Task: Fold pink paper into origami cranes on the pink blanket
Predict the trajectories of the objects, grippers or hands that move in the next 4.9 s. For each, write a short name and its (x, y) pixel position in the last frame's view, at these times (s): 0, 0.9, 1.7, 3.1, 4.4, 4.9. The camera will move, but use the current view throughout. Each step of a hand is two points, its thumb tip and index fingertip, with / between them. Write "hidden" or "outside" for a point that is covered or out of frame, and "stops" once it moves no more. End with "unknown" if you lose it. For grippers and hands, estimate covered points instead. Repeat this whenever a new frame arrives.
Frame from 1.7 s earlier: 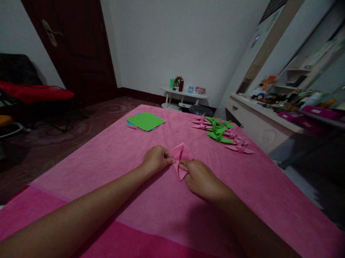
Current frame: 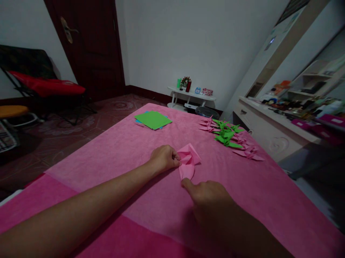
right hand: (200, 203)/(185, 189) (190, 188)/(178, 176) (199, 157)/(195, 152) (187, 155)/(190, 155) (191, 146)/(196, 144) (189, 165)/(199, 152)

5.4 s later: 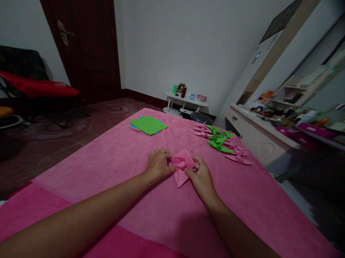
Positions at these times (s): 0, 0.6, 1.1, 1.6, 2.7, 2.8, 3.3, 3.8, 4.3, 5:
partly folded pink paper: (182, 166) (185, 164) (186, 174) (187, 179) (185, 176) (184, 176) (184, 177) (187, 170) (184, 165) (180, 166)
left hand: (177, 169)/(172, 163) (186, 165)/(179, 158) (186, 175)/(182, 168) (188, 184)/(183, 173) (188, 181)/(184, 171) (188, 180)/(184, 172) (188, 182)/(183, 173) (187, 168)/(182, 166) (187, 166)/(180, 166) (184, 164)/(179, 166)
right hand: (186, 168)/(189, 159) (189, 168)/(190, 160) (197, 168)/(188, 162) (195, 168)/(193, 170) (192, 169)/(190, 162) (190, 170)/(189, 164) (189, 168)/(189, 171) (199, 162)/(198, 161) (192, 167)/(194, 167) (188, 170)/(185, 166)

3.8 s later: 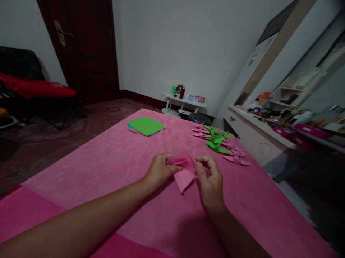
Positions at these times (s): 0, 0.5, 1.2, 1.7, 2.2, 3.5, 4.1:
partly folded pink paper: (183, 171) (181, 166) (177, 167) (178, 171) (180, 173) (181, 172) (177, 170)
left hand: (184, 169)/(179, 167) (184, 167)/(177, 167) (181, 165)/(176, 167) (183, 170)/(176, 172) (185, 168)/(178, 175) (183, 169)/(177, 175) (184, 166)/(180, 165)
right hand: (196, 163)/(195, 162) (189, 167)/(191, 168) (185, 171)/(182, 167) (187, 168)/(186, 167) (185, 167)/(185, 163) (188, 169)/(187, 171) (188, 165)/(187, 168)

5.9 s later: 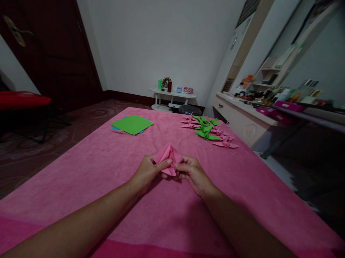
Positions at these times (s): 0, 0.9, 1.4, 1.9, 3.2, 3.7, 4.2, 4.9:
partly folded pink paper: (169, 159) (169, 162) (174, 168) (174, 170) (171, 182) (170, 184) (172, 173) (171, 177)
left hand: (173, 161)/(174, 164) (176, 164)/(175, 168) (178, 171)/(176, 175) (179, 173)/(176, 176) (171, 188)/(169, 187) (171, 191)/(169, 188) (175, 178)/(174, 179) (172, 181)/(173, 179)
right hand: (175, 165)/(175, 166) (179, 158)/(181, 154) (182, 157)/(180, 158) (182, 161)/(180, 160) (183, 172)/(181, 175) (182, 176)/(182, 181) (183, 158)/(183, 159) (179, 169)/(180, 167)

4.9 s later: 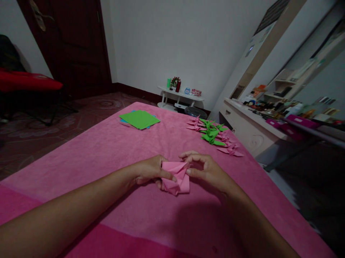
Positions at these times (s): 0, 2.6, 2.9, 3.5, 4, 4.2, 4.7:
partly folded pink paper: (176, 176) (171, 165) (170, 167) (170, 167) stops
left hand: (177, 180)/(178, 178) (171, 164)/(166, 168) unknown
right hand: (185, 170)/(186, 168) (176, 191)/(170, 189) (174, 201)/(166, 196) (187, 185)/(175, 177) (185, 186)/(172, 179) (183, 190)/(171, 184) (184, 190)/(170, 177)

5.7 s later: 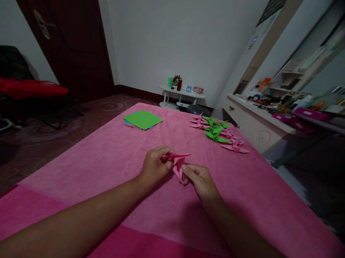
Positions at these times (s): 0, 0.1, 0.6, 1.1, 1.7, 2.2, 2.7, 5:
partly folded pink paper: (178, 164) (179, 166) (180, 166) (180, 167) (178, 163) (182, 166) (179, 164) (223, 168)
left hand: (174, 159)/(175, 161) (174, 161)/(176, 162) (171, 162)/(177, 163) (171, 162)/(177, 163) (169, 160)/(175, 160) (174, 163)/(179, 165) (181, 168)/(177, 166) (203, 158)/(196, 161)
right hand: (182, 165)/(183, 180) (182, 167)/(183, 181) (181, 169)/(183, 180) (182, 171)/(182, 176) (180, 173)/(181, 172) (177, 169)/(182, 163) (183, 171)/(186, 162) (208, 166)/(208, 167)

